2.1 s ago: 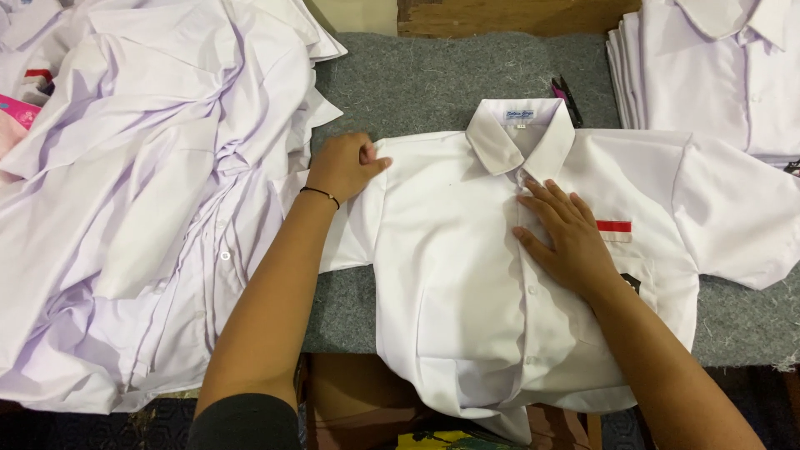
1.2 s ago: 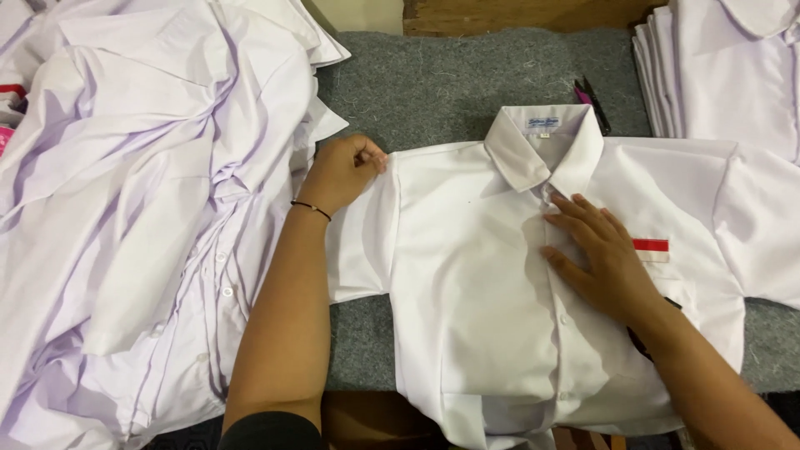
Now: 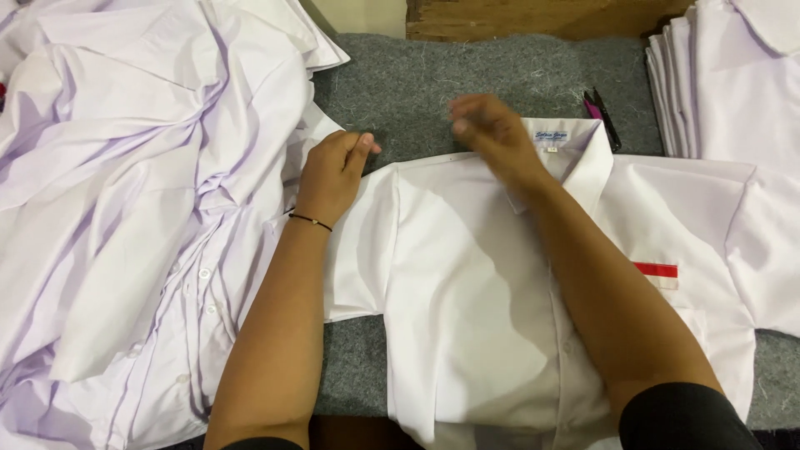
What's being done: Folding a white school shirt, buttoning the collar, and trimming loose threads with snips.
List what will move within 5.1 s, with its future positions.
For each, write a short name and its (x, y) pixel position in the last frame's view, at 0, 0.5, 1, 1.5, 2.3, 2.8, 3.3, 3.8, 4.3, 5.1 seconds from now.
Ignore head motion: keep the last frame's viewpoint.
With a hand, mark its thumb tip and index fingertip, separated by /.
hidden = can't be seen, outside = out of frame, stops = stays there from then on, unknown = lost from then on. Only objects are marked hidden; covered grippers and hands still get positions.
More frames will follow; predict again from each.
black and magenta thread snips: (600, 116) (600, 116) (600, 116) (600, 116) (596, 97) (595, 104) (613, 82) (610, 80) (460, 150) (445, 155)
left hand: (368, 133)/(377, 149) (401, 165)/(409, 164) (396, 169)/(390, 154) (385, 163)/(389, 161) (393, 165)/(381, 175) (391, 176)/(384, 168) (284, 293)/(258, 283) (344, 278)/(334, 246) (481, 234)/(489, 207) (414, 170)/(407, 109)
right hand: (457, 129)/(454, 118) (486, 98)/(470, 97) (450, 130)/(436, 129) (428, 167)/(424, 155) (592, 103)/(602, 86) (595, 117)/(617, 111) (625, 87)/(629, 93) (639, 85)/(630, 80) (450, 180)/(456, 168) (432, 177)/(439, 173)

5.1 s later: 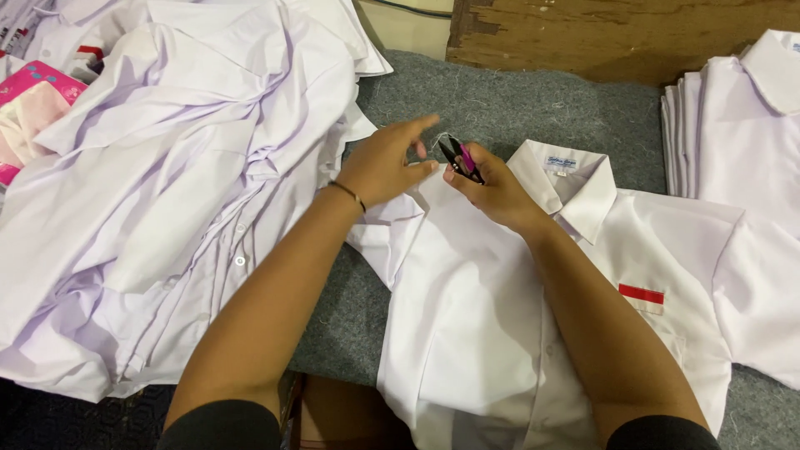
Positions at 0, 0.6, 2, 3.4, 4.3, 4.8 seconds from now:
black and magenta thread snips: (461, 160) (462, 165) (460, 169) (448, 179) (444, 182) (442, 184)
left hand: (432, 165)/(435, 113) (377, 112)/(357, 72) (364, 186)/(369, 168) (388, 205)/(410, 174) (367, 184)/(396, 176) (374, 223)/(393, 201)
right hand: (447, 176)/(454, 174) (446, 176)/(462, 183) (447, 181)/(453, 182) (417, 195)/(431, 187) (431, 206)/(433, 193) (429, 207)/(432, 195)

